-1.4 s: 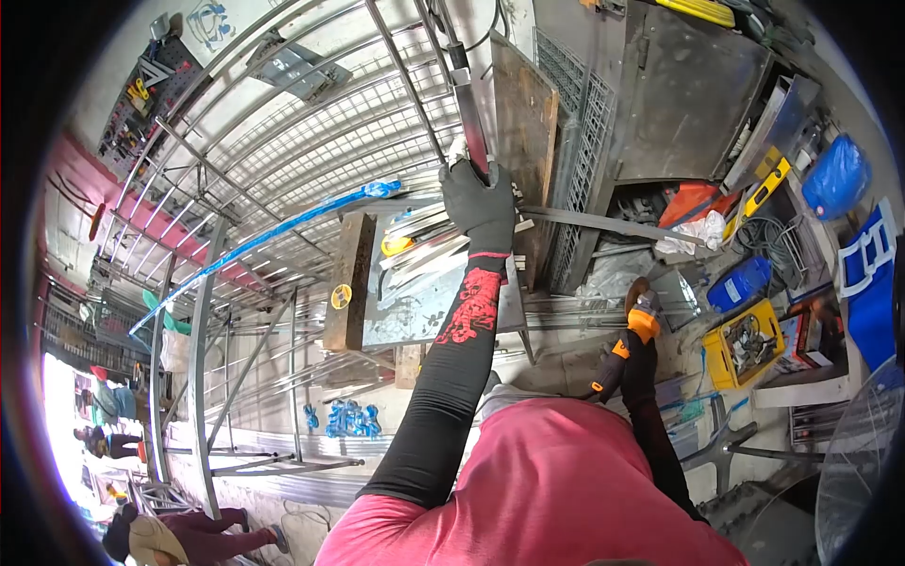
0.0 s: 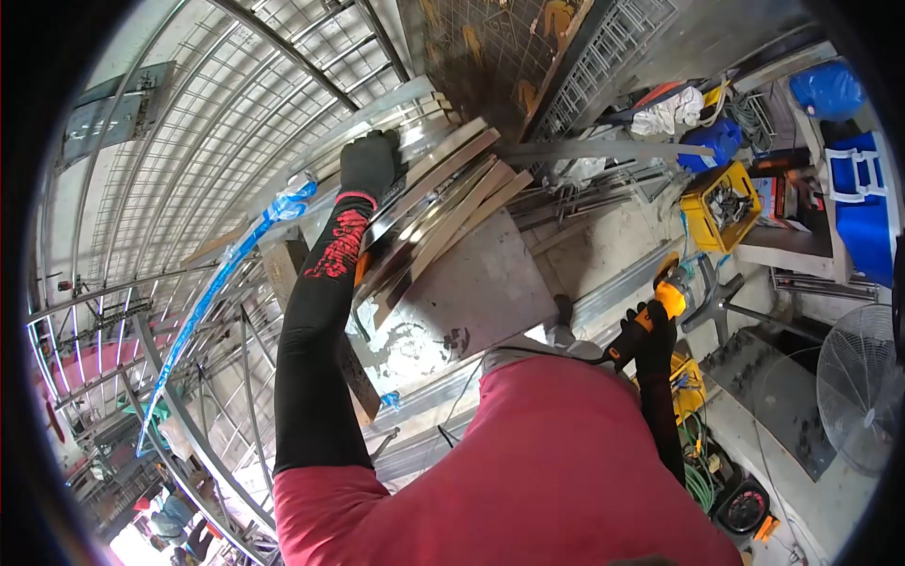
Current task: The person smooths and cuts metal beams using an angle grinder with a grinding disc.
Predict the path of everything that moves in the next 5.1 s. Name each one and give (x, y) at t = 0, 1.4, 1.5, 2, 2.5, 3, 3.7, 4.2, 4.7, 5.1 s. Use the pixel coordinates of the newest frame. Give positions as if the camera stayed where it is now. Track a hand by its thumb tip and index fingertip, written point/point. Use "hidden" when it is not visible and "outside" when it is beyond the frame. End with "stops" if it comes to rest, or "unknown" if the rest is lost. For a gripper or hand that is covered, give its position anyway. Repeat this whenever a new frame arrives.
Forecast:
orange angle grinder: (665, 301) (663, 287) (668, 285) (653, 295) (624, 318) (611, 326) (612, 326) (610, 329) (611, 327) (612, 321)
square steel tube: (467, 226) (455, 297) (456, 302) (472, 306) (488, 318) (488, 321) (481, 321) stops
left hand: (399, 152)/(393, 142) (423, 322)/(433, 313) (436, 321)/(446, 317) (493, 305)/(469, 298) (549, 310)/(544, 288) (550, 308)/(542, 288) stops
right hand: (654, 306)/(655, 301) (660, 298)/(653, 286) (662, 298)/(656, 285) (648, 308)/(642, 298) (623, 339)/(618, 319) (608, 349)/(602, 327) (608, 351)/(606, 327) (607, 354)/(604, 328) (608, 349)/(605, 327) (609, 343)/(606, 322)

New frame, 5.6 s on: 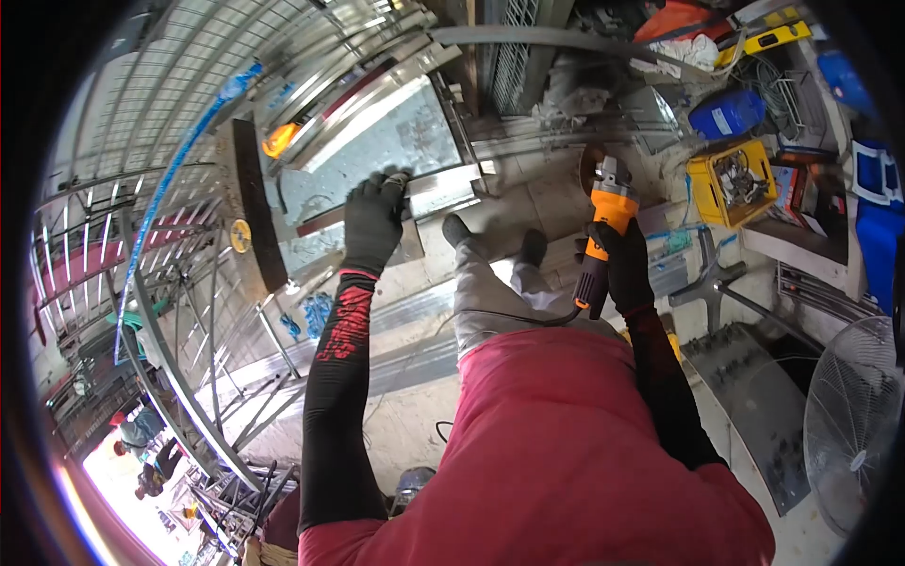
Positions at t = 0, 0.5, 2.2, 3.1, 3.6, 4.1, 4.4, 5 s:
orange angle grinder: (611, 215) (624, 189) (620, 191) (623, 187) (599, 199) (552, 212) (550, 216) (537, 212)
square steel tube: (393, 197) (353, 175) hidden hidden hidden hidden hidden hidden
square steel tube: (371, 110) (371, 110) (380, 115) (273, 188) (375, 184) (400, 188) stops
left hand: (397, 199)/(403, 171) (348, 191)/(329, 154) (443, 78)/(442, 59) (177, 213)/(167, 208) (306, 209)/(291, 203) (453, 179)/(452, 150) stops
right hand: (600, 228)/(601, 216) (611, 200)/(609, 193) (605, 191)/(599, 188) (619, 195)/(612, 189) (591, 211)/(590, 201) (546, 233)/(547, 213) (541, 240)/(544, 219) (526, 238)/(534, 215)

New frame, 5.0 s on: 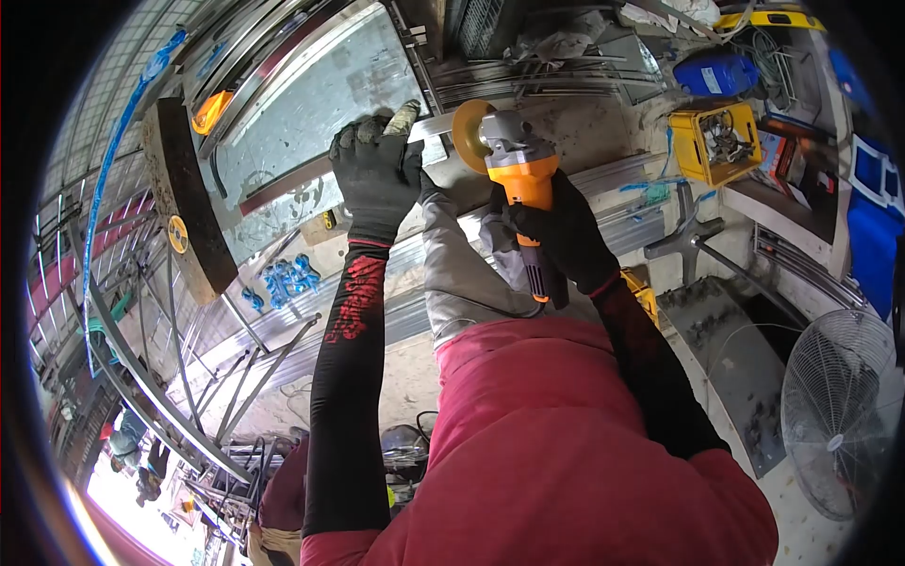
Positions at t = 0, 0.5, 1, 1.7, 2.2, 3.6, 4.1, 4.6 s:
orange angle grinder: (525, 180) (526, 177) (530, 174) (634, 166) (633, 147) (625, 201) (628, 177) (645, 177)
square steel tube: (348, 156) (350, 156) (346, 156) (347, 143) (265, 162) outside hidden hidden
square steel tube: (300, 67) (300, 67) (300, 67) (300, 67) (300, 67) (300, 67) (300, 67) (271, 67)
left hand: (414, 144)/(413, 105) (412, 144)/(413, 105) (414, 143)/(411, 105) (321, 171)/(314, 131) (232, 200)/(186, 165) outside (346, 53)/(336, 28) (284, 61)/(267, 42)
right hand: (512, 213)/(520, 182) (515, 208)/(520, 178) (520, 204)/(522, 178) (617, 181)/(611, 169) (622, 157)/(612, 146) (607, 204)/(607, 197) (611, 179)/(610, 173) (633, 169)/(623, 162)

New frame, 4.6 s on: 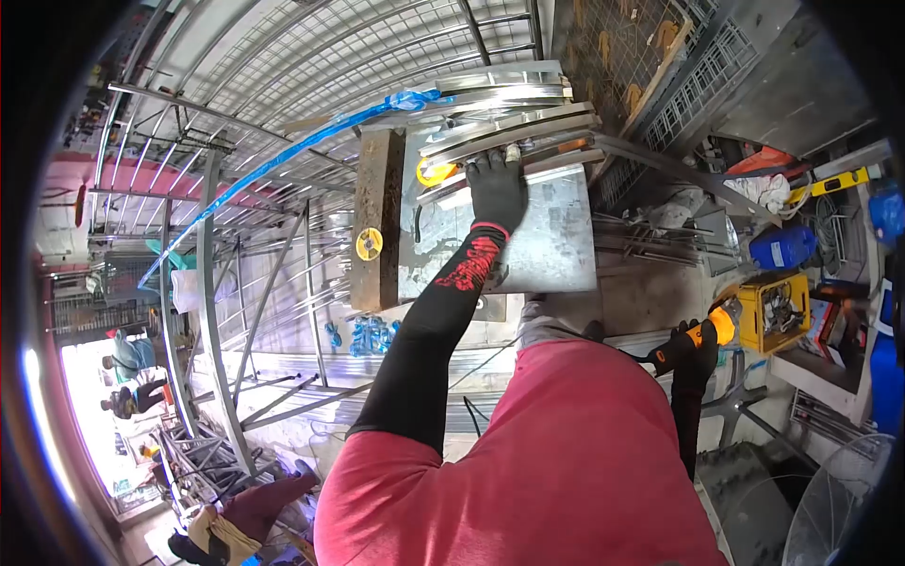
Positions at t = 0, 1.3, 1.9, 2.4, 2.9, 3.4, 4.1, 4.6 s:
orange angle grinder: (714, 330) (708, 328) (688, 326) (673, 323) (649, 323) (642, 320) stops
square steel tube: (512, 173) (515, 266) (534, 247) (541, 261) (545, 264) (539, 261) stops
left hand: (521, 174)/(513, 151) (546, 269)/(525, 266) (570, 250)/(576, 228) (583, 275)/(576, 253) (588, 271)/(590, 247) stops
right hand: (708, 323)/(702, 319) (680, 340)/(693, 327) (680, 335)/(678, 327) (661, 334)/(664, 326) (642, 338)/(643, 322) (631, 336)/(636, 318) stops

